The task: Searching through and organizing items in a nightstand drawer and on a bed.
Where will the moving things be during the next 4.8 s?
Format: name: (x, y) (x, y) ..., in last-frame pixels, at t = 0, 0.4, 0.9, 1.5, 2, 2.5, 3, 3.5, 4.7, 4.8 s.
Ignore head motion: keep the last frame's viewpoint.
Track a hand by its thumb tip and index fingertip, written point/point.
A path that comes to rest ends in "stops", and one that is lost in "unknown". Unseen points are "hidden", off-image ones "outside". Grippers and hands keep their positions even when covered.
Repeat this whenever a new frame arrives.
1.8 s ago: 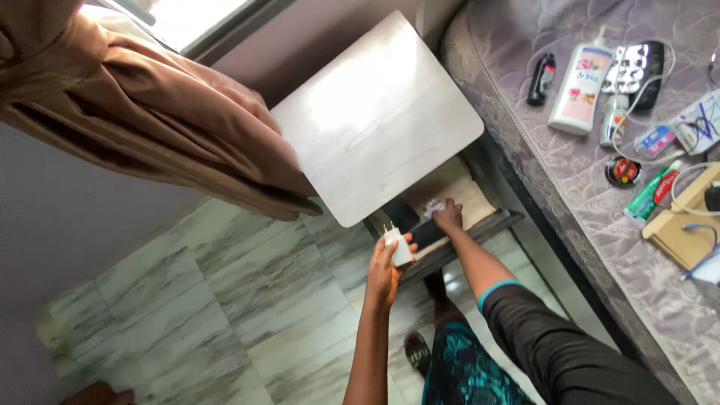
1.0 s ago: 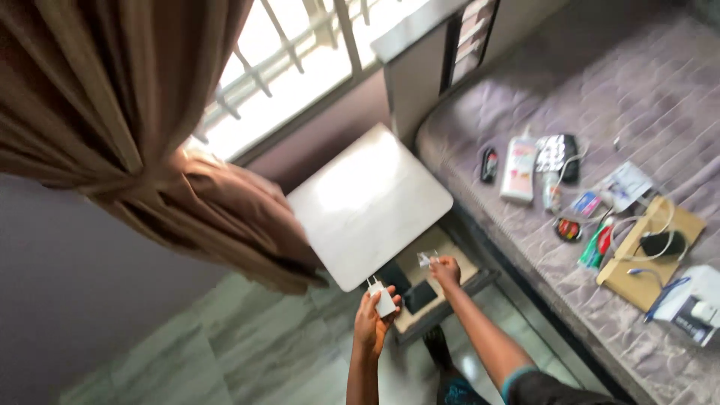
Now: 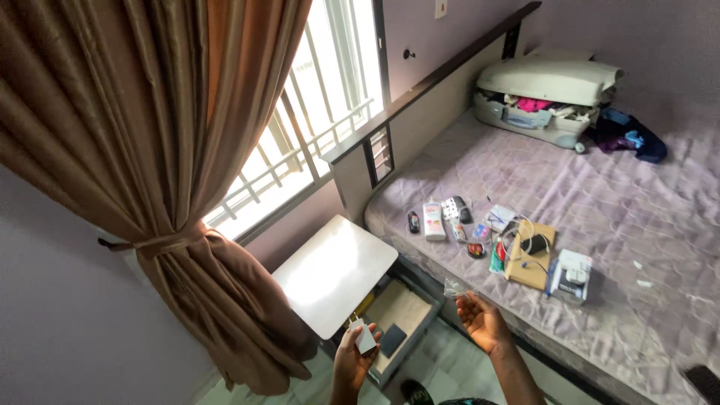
white plug charger: (362, 335) (365, 361) (454, 334) (595, 340) (577, 329) (578, 297) (595, 309) (583, 295) stops
small clear plastic packet: (454, 289) (503, 307) (642, 362) outside outside (710, 321) (681, 321) (661, 321) (601, 346) (585, 336)
left hand: (357, 326)/(362, 323) (364, 356)/(371, 351) (476, 333)/(477, 329) (659, 334)/(663, 335) (615, 310)/(615, 319) (604, 291)/(596, 294) (619, 298)/(616, 296) (616, 298)/(614, 297) (606, 348)/(603, 345) (595, 350)/(592, 348)
right hand: (472, 291)/(466, 293) (530, 319)/(522, 318) (688, 369)/(668, 365) outside outside outside outside/(719, 309) (712, 315)/(705, 321) (645, 348)/(643, 350) (634, 348)/(632, 353)

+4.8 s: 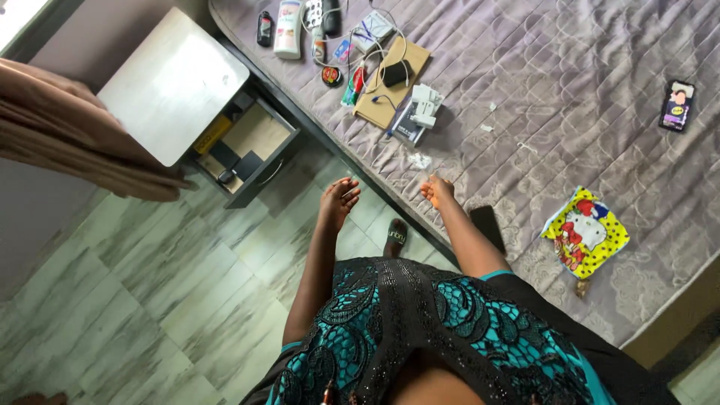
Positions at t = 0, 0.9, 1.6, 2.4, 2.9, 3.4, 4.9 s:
black earbud case: (226, 175) (226, 175) (226, 175) (226, 175) (196, 166) (131, 144) (333, 390)
left hand: (344, 183)/(348, 180) (162, 282)/(167, 274) (84, 277)/(90, 271) (75, 187)/(85, 185) (80, 190)/(88, 188) (71, 204)/(81, 199) (299, 239)/(310, 239)
right hand: (432, 175)/(431, 179) (277, 231)/(276, 230) (177, 207)/(179, 208) (203, 181)/(208, 188) (173, 164)/(186, 165) (92, 151)/(112, 134) outside/(330, 394)

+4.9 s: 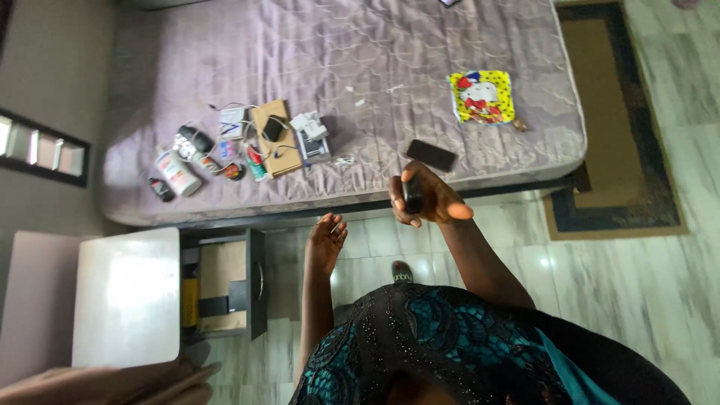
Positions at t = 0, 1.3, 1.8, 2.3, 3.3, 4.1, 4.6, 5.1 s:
black earbud case: (413, 195) (360, 146) (370, 132) (366, 136) (362, 145) stops
dark gray flat rectangular device: (214, 306) (214, 306) (214, 306) (214, 306) (214, 306) (214, 306) (214, 306) (210, 321)
left hand: (323, 220)/(330, 215) (273, 146)/(280, 145) (311, 116)/(317, 116) (298, 134)/(303, 135) (273, 239)/(278, 235) outside outside/(126, 397) outside
right hand: (473, 209)/(405, 178) (355, 124)/(348, 125) (358, 118)/(359, 108) (361, 124)/(355, 120) (352, 174)/(348, 168) (193, 314)/(195, 314) (200, 333)/(209, 325) (170, 348)/(174, 321)

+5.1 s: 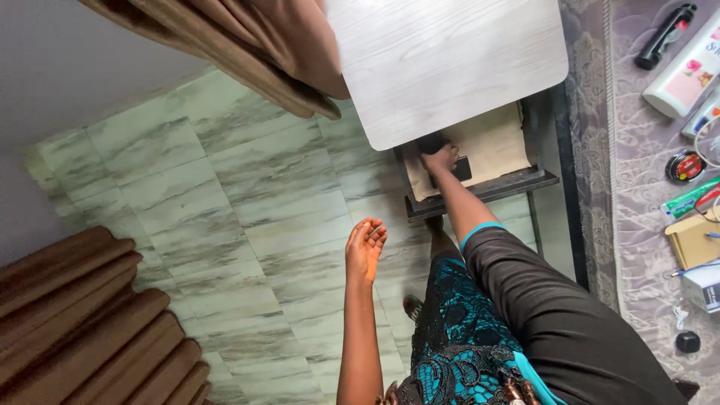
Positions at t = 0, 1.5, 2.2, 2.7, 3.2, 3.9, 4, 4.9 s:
dark gray flat rectangular device: (431, 143) (427, 197) (401, 204) (389, 200) (397, 205) (498, 206) (517, 220) (562, 363)
black phone-like device: (457, 171) (457, 171) (461, 171) (450, 165) (495, 160) (615, 256) (621, 287) outside
left hand: (366, 226)/(370, 221) (449, 280)/(451, 272) (406, 238)/(417, 227) (393, 227)/(404, 216) (410, 252)/(425, 244) outside/(587, 396) outside outside
right hand: (417, 155)/(448, 142) (494, 288)/(492, 278) (448, 199)/(483, 178) (446, 186)/(483, 174) (508, 188)/(509, 191) outside outside outside

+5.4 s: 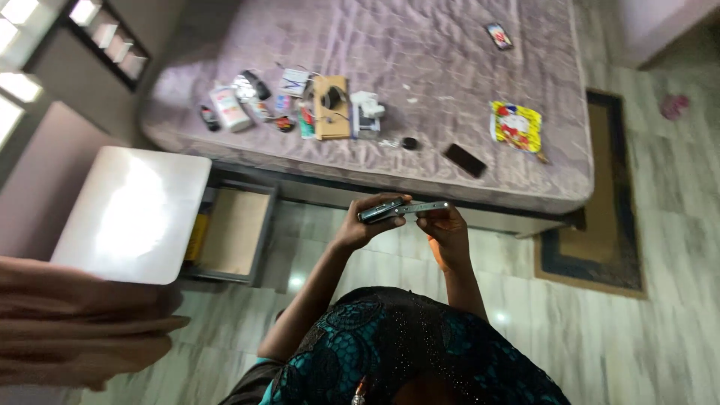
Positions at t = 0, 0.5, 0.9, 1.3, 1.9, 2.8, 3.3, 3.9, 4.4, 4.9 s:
dark gray flat rectangular device: (380, 210) (421, 197) (427, 138) (397, 87) (340, 117) (400, 92) (417, 89) (446, 130) (434, 125) (434, 125)
black phone-like device: (424, 208) (461, 197) (468, 152) (441, 92) (418, 113) (416, 124) stops
left hand: (403, 223)/(405, 199) (446, 185)/(448, 168) (441, 106)/(447, 88) (401, 45)/(404, 29) (341, 70)/(347, 73) (410, 45)/(411, 49) (430, 52)/(430, 54) (414, 55)/(417, 57) (401, 61)/(404, 62) (350, 102)/(352, 101)
right hand: (420, 223)/(429, 210) (453, 193)/(462, 178) (448, 126)/(456, 112) (413, 64)/(421, 52) (415, 99)/(417, 100) (434, 77)/(426, 81) (435, 59)/(430, 57) (453, 113)/(454, 117) (447, 123)/(446, 123) (400, 117)/(395, 115)

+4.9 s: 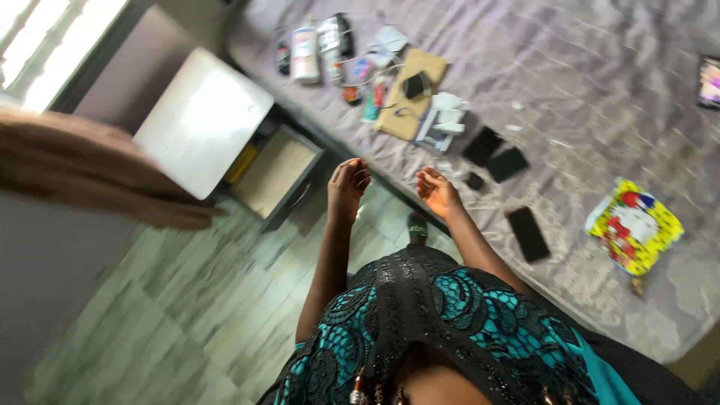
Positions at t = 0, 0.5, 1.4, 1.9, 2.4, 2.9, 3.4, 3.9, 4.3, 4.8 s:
large brown envelope: (273, 172) (273, 172) (273, 172) (273, 172) (273, 172) (273, 172) (262, 187) (260, 186) (226, 177) (170, 128)
left hand: (350, 166)/(356, 162) (189, 295)/(192, 289) (132, 211)/(137, 207) (142, 177)/(148, 176) (139, 176)/(145, 175) (141, 182)/(148, 180) (146, 203)/(152, 200) (142, 188)/(149, 186) (145, 192)/(150, 190) (82, 139)/(53, 121)
right hand: (429, 176)/(427, 168) (309, 214)/(307, 209) (240, 165)/(241, 166) (246, 162)/(250, 155) (242, 160)/(246, 149) (217, 157)/(211, 139) (222, 156)/(222, 145) (231, 168)/(233, 169) (192, 152)/(189, 150) (116, 122)/(111, 119)

